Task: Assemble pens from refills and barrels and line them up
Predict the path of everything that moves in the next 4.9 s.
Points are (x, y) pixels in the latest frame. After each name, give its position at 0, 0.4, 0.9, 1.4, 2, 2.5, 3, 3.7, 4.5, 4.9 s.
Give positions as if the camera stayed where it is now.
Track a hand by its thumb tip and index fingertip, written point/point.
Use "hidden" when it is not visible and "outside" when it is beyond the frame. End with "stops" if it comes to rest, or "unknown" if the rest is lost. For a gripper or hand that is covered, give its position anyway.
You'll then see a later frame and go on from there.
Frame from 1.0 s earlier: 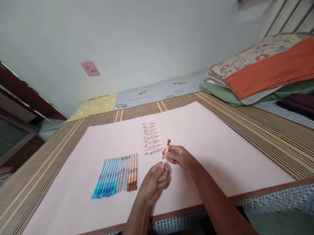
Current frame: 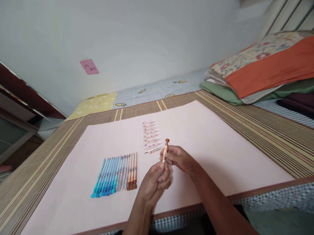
peach upper pen barrel with brown bear top: (166, 146) (167, 146) (165, 148) (170, 152) (170, 154) (169, 147) (168, 145) (164, 146) stops
cream lower pen barrel: (163, 162) (163, 161) (165, 166) (167, 168) (167, 170) (165, 171) (164, 162) (161, 162) (161, 172) (159, 162)
left hand: (165, 163)/(167, 170) (166, 161)/(169, 168) (164, 157)/(171, 165) (168, 160)/(175, 167) (168, 160)/(172, 169) (167, 162)/(172, 166) (166, 160)/(168, 165) (166, 159)/(165, 165) (162, 159)/(161, 162) (163, 158)/(160, 161)
right hand: (164, 154)/(161, 156) (163, 154)/(161, 155) (164, 154)/(161, 156) (170, 143)/(168, 145) (167, 145)/(167, 150) (164, 155)/(166, 158) (163, 154)/(164, 158) (158, 155)/(166, 158) (159, 156)/(163, 160) (157, 155)/(163, 158)

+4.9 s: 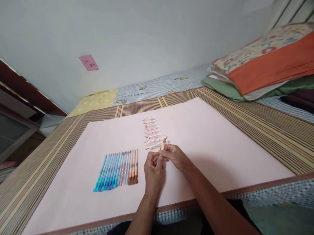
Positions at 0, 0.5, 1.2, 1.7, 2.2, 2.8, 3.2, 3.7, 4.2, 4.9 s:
cream lower pen barrel: (160, 158) (161, 159) (161, 167) (162, 168) (161, 166) (161, 167) (162, 160) (161, 158) (160, 165) (160, 157)
left hand: (164, 154)/(161, 157) (164, 154)/(161, 157) (164, 155)/(163, 157) (165, 158)/(161, 154) (164, 155)/(161, 146) (164, 155)/(157, 141) (167, 153)/(163, 148) (165, 154)/(164, 154) (163, 154)/(159, 148) (167, 154)/(165, 152)
right hand: (159, 151)/(164, 154) (160, 151)/(161, 154) (161, 151)/(160, 152) (163, 151)/(161, 153) (163, 149)/(160, 152) (162, 150)/(157, 154) (157, 150)/(164, 156) (162, 148)/(159, 150) (162, 150)/(159, 153) (163, 145)/(161, 150)

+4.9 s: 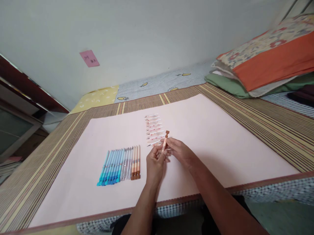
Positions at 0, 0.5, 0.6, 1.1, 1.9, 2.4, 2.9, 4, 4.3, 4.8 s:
peach upper pen barrel with brown bear top: (166, 138) (168, 138) (165, 138) (166, 138) (170, 138) (172, 136) (177, 138) (178, 137) (185, 134) (184, 132)
cream lower pen barrel: (162, 153) (166, 161) (166, 161) (165, 161) (167, 161) (167, 163) (168, 162) (152, 153) (153, 155) (153, 155)
thin white pen refill: hidden hidden hidden hidden hidden hidden (173, 149) (150, 141) (152, 142) (153, 143)
left hand: (170, 150)/(167, 148) (169, 153)/(167, 148) (167, 153)/(166, 148) (167, 151)/(171, 156) (168, 151)/(172, 157) (171, 154)/(170, 157) (171, 154)/(174, 159) (153, 145)/(155, 147) (155, 145)/(156, 147) (156, 146)/(157, 148)
right hand: (165, 141)/(163, 146) (166, 141)/(166, 148) (166, 142)/(166, 148) (165, 145)/(166, 146) (167, 141)/(169, 145) (169, 140)/(172, 143) (170, 141)/(173, 144) (175, 135)/(174, 137) (179, 134)/(184, 134) (170, 152)/(169, 154)

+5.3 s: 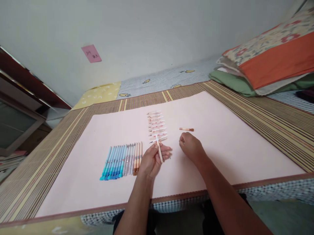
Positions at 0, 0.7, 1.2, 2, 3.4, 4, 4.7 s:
cream lower pen barrel: (160, 155) (169, 160) (168, 163) (166, 160) (148, 146) (156, 146) (153, 144)
thin white pen refill: (158, 142) (171, 148) (170, 150) (169, 148) (163, 141) (179, 138) (176, 139)
left hand: (160, 143)/(162, 145) (172, 151)/(174, 154) (172, 151)/(171, 155) (167, 150)/(172, 151) (151, 141)/(151, 147) (160, 143)/(158, 148) (152, 139)/(153, 143)
right hand: (182, 141)/(180, 143) (169, 139)/(168, 144) (167, 139)/(169, 146) (168, 139)/(167, 146) (171, 135)/(172, 143) (184, 129)/(186, 136) (181, 129)/(182, 135)

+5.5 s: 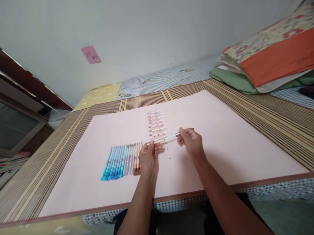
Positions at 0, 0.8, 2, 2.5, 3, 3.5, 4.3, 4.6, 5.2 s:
cream lower pen barrel: (153, 143) (152, 143) hidden hidden (162, 146) (162, 145) (164, 145) (156, 143) hidden
thin white pen refill: (171, 137) (164, 140) (180, 129) (180, 130) (180, 134) (180, 135) (167, 136) (169, 134) (167, 137)
left hand: (155, 139)/(154, 143) (156, 140)/(155, 143) (167, 148)/(165, 149) (166, 145)/(166, 148) (165, 144)/(165, 145) (166, 145)/(165, 146) (173, 142)/(168, 147) (164, 142)/(159, 148) (154, 140)/(151, 146)
right hand: (179, 129)/(179, 134) (168, 136)/(169, 141) (188, 124)/(192, 131) (188, 125)/(191, 131) (188, 124)/(191, 130) (187, 125)/(190, 130) (176, 130)/(178, 135) (180, 128)/(179, 133) (176, 129)/(179, 136)

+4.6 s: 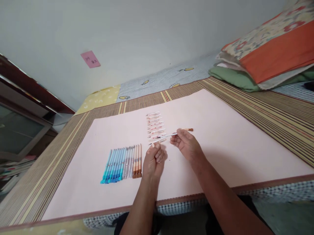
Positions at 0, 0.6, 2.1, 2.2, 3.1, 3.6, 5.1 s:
cream lower pen barrel: (154, 146) hidden (141, 146) (140, 146) (136, 145) (138, 145) (167, 153)
thin white pen refill: (167, 136) (165, 138) (160, 144) (160, 144) (155, 149) (156, 148) hidden
left hand: (161, 144)/(157, 151) (152, 142)/(150, 148) (148, 141)/(147, 144) (148, 140)/(147, 143) (128, 143)/(127, 140) (129, 143)/(129, 141) (168, 150)/(168, 152)
right hand: (176, 130)/(177, 134) (173, 131)/(177, 137) (163, 145)/(165, 145) (162, 145)/(164, 146) (161, 150)/(163, 151) (161, 150)/(163, 151) (166, 141)/(167, 148)

